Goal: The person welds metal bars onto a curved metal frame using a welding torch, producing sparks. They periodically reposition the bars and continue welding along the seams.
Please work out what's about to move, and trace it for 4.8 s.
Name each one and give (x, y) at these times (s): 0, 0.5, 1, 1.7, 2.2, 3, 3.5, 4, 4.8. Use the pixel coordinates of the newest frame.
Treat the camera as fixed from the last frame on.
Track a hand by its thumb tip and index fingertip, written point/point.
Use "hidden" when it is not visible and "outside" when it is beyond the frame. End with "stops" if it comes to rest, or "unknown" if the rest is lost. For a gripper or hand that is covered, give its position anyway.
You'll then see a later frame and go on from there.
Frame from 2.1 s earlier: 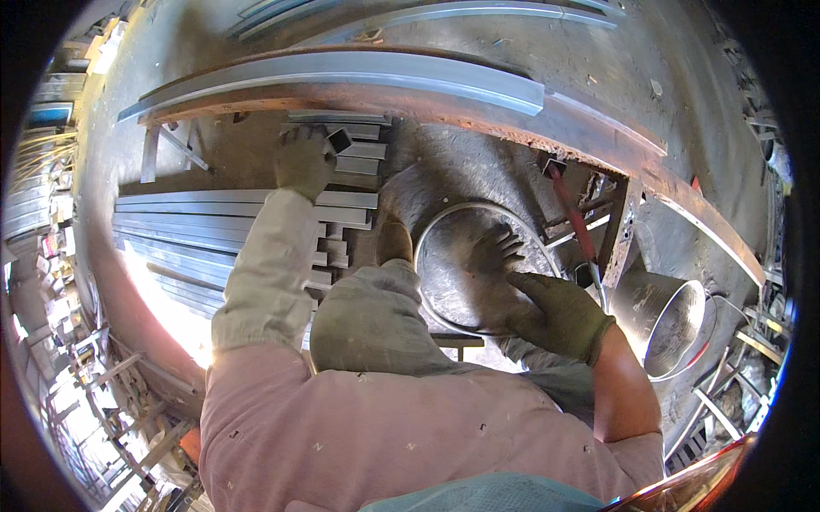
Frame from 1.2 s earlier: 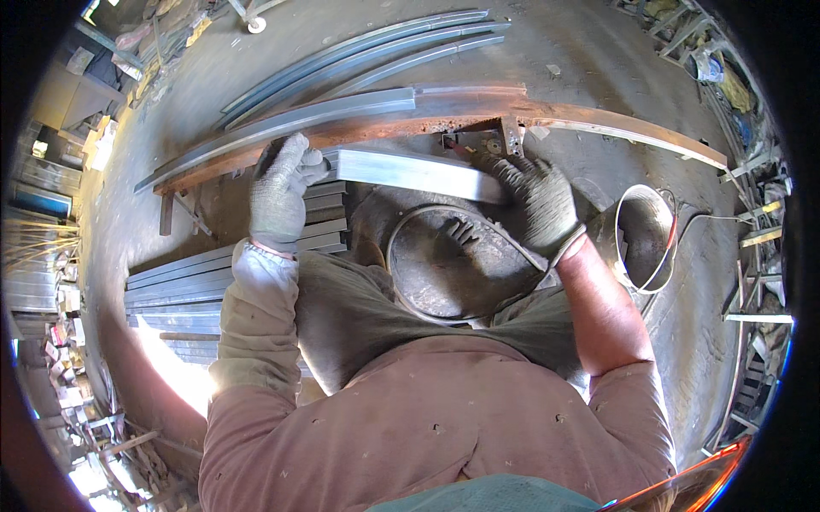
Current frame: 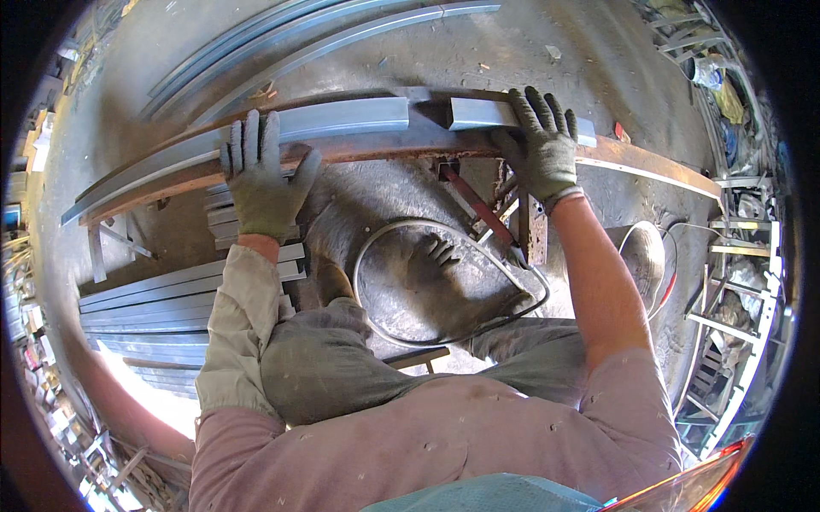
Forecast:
short galvanized square tube: (525, 119) (504, 125) (507, 119) stops
long galvanized square tube: (231, 140) (245, 136) (236, 141) (188, 150) (252, 133) stops
red-handled welding torch: (479, 207) (479, 207) (479, 207) (484, 199) (528, 224) (619, 153) (614, 129) (531, 143) (503, 143)
left hand: (313, 154)/(273, 116) (332, 159)/(284, 115) (325, 156)/(280, 116) (222, 148)/(189, 143) (248, 142)/(216, 124) (426, 191)/(407, 160) (431, 199)/(415, 160) (433, 201)/(415, 150) (432, 202)/(415, 149)
right hand: (498, 133)/(512, 91) (465, 135)/(467, 86) (482, 140)/(507, 86) (492, 233)/(481, 183) (555, 279)/(551, 233) (631, 197)/(610, 189) (633, 174)/(598, 173) (554, 167)/(547, 167) (527, 166)/(519, 160)

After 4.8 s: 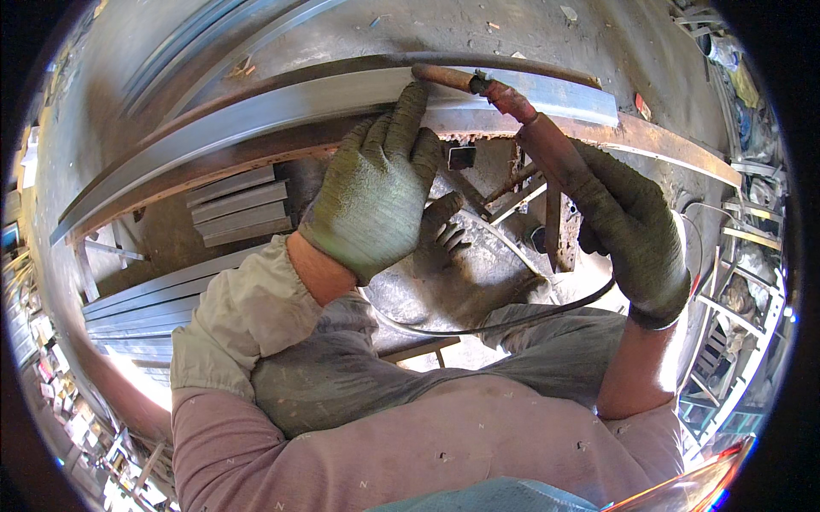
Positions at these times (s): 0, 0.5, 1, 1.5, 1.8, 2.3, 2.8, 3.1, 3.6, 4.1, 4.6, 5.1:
red-handled welding torch: (541, 134) (541, 136) (540, 135) (539, 135) (539, 137) (588, 133) (580, 152) (570, 159) (557, 175) (533, 181) stops
left hand: (444, 199)/(422, 134) (446, 199)/(424, 132) (445, 198)/(424, 141) (442, 199)/(418, 138) (445, 189)/(428, 132) (450, 211)/(432, 133) (268, 511)/(295, 498) outside/(277, 510) (358, 382)/(374, 288) (511, 304)/(515, 192) (500, 304)/(513, 183) (498, 303)/(508, 176)
right hand: (574, 172)/(557, 154) (574, 173)/(556, 156) (571, 180)/(555, 152) (570, 176)/(555, 153) (569, 176)/(555, 153) (613, 168)/(592, 153) (606, 192)/(588, 169) (600, 196)/(573, 184) (578, 201)/(565, 191) (562, 226)/(552, 196) (556, 227)/(544, 188) (561, 226)/(542, 185)

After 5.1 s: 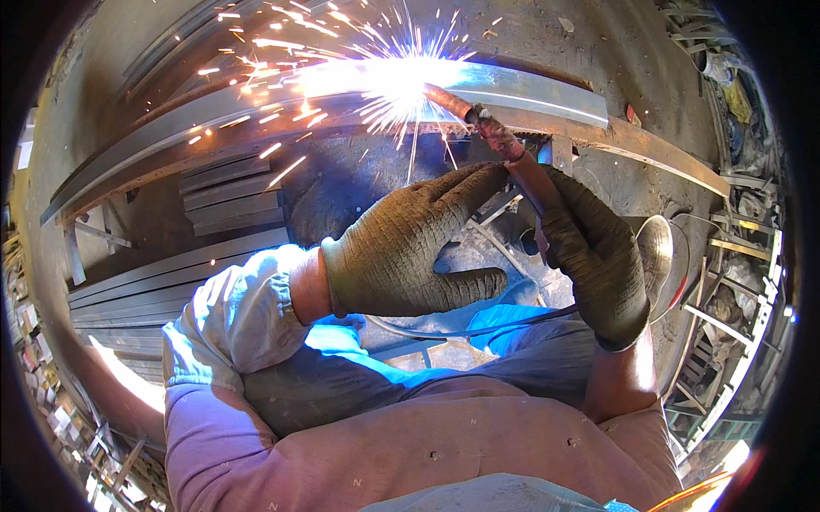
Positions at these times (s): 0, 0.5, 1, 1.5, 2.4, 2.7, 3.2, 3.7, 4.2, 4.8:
short galvanized square tube: (520, 87) (520, 87) (520, 87) (520, 87) (520, 87) (520, 87) (520, 87) (522, 108) (543, 111) (544, 114)
long galvanized square tube: (215, 105) (215, 105) (215, 105) (215, 105) (215, 105) (215, 105) (215, 105) (219, 121) (224, 119) (231, 117)
red-handled welding torch: (525, 168) (529, 166) (500, 202) (478, 193) (478, 193) (479, 192) (573, 178) (587, 171) (589, 170) (596, 173)
left hand: (491, 286)/(502, 163) (495, 283)/(506, 162) (478, 285)/(486, 211) (473, 268)/(466, 212) (475, 279)/(475, 199) (470, 276)/(470, 209) (360, 134)/(332, 85) (301, 121)/(262, 85) (310, 95)/(276, 77) (300, 131)/(285, 77)
right hand: (552, 211)/(534, 175) (553, 203)/(537, 182) (516, 226)/(503, 214) (491, 230)/(497, 202) (491, 228)/(495, 205) (494, 228)/(498, 205) (582, 212)/(566, 193) (597, 208)/(582, 188) (598, 209)/(584, 186) (604, 212)/(589, 189)

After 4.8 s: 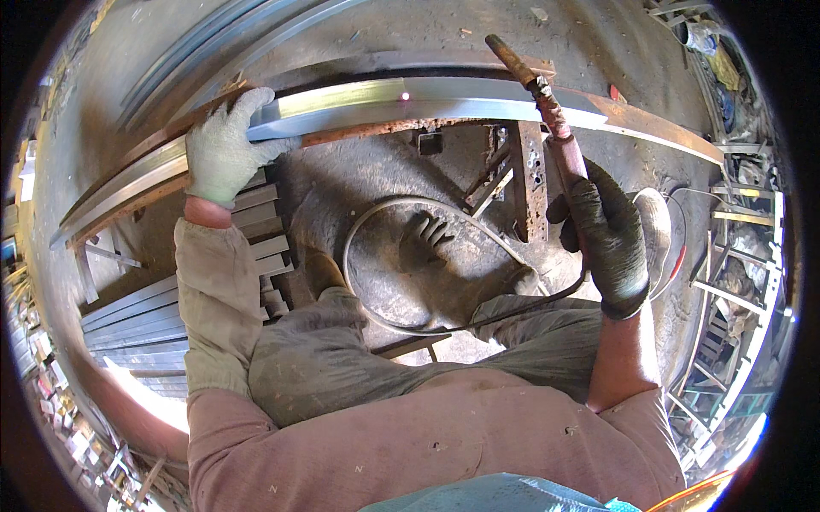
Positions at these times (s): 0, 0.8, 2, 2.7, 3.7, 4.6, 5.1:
red-handled welding torch: (564, 145) (522, 152) (493, 145) (495, 147) (494, 149) (495, 158) (493, 159)
left hand: (288, 142)/(269, 95) (303, 120)/(277, 62) (466, 254)/(470, 138) (463, 255)/(473, 142) (463, 259)/(475, 144) (459, 263)/(475, 151) (457, 265)/(475, 153)
right hand: (574, 180)/(561, 162) (535, 200)/(533, 167) (510, 181)/(499, 155) (511, 186)/(501, 156) (510, 189)/(505, 162) (509, 197)/(504, 168) (508, 199)/(500, 169)

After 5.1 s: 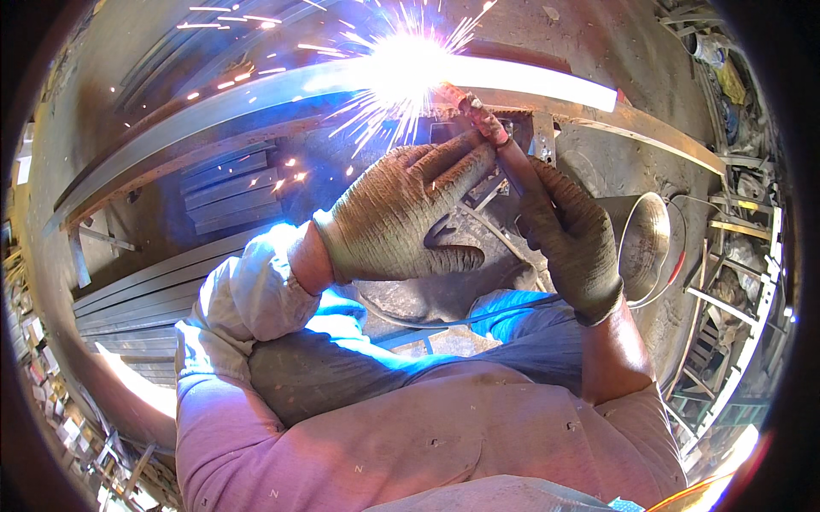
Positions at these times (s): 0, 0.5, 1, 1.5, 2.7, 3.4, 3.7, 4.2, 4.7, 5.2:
short galvanized square tube: (520, 78) (520, 78) (520, 78) (520, 78) (520, 78) (526, 79) (533, 90) (534, 84) (528, 77) (528, 77)
red-handled welding torch: (509, 152) (509, 154) (509, 158) (509, 160) (508, 161) (565, 138) (566, 138) (553, 144) (537, 147) (523, 139)
left hand: (467, 257)/(492, 144) (470, 260)/(496, 145) (463, 260)/(492, 148) (464, 261)/(494, 152) (468, 264)/(495, 155) (307, 100)/(270, 65) (317, 104)/(282, 74) (299, 96)/(288, 59) (318, 98)/(297, 50) (490, 239)/(507, 136)
right hand: (522, 193)/(514, 163) (525, 196)/(517, 169) (524, 196)/(513, 173) (525, 200)/(517, 172) (522, 199)/(518, 172) (574, 181)/(572, 153) (574, 179)/(573, 154) (568, 182)/(561, 160) (550, 189)/(544, 163) (539, 180)/(532, 156)

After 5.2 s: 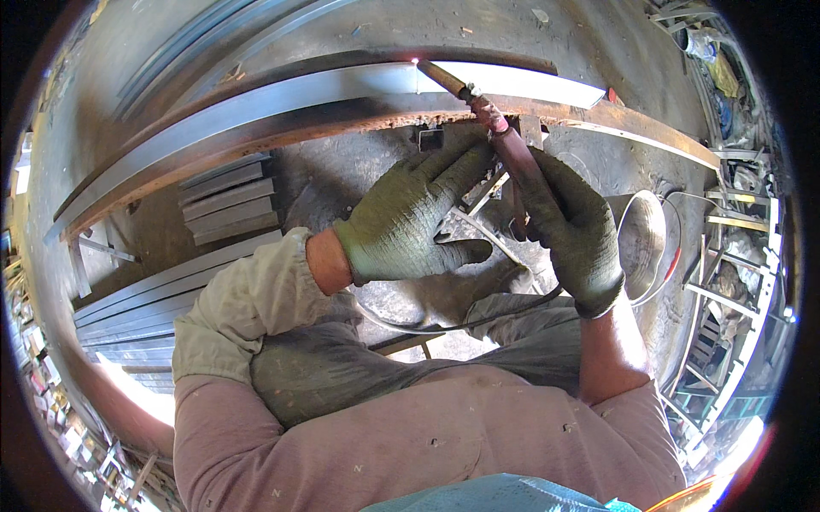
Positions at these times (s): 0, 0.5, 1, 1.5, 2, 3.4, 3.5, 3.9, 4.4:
red-handled welding torch: (509, 143) (505, 141) (504, 140) (504, 143) (504, 145) (503, 155) (503, 155) (503, 157) (502, 165)
left hand: (480, 244)/(492, 142) (472, 242)/(487, 137) (470, 241)/(484, 137) (476, 250)/(486, 147) (465, 250)/(489, 146) (463, 261)/(487, 155) (466, 260)/(492, 156) (465, 262)/(492, 159) (464, 269)/(490, 163)
right hand: (525, 183)/(519, 160) (517, 173)/(511, 156) (518, 178)/(509, 153) (517, 182)/(509, 155) (519, 184)/(511, 159) (517, 191)/(512, 168) (519, 191)/(513, 169) (519, 196)/(512, 171) (518, 200)/(512, 176)

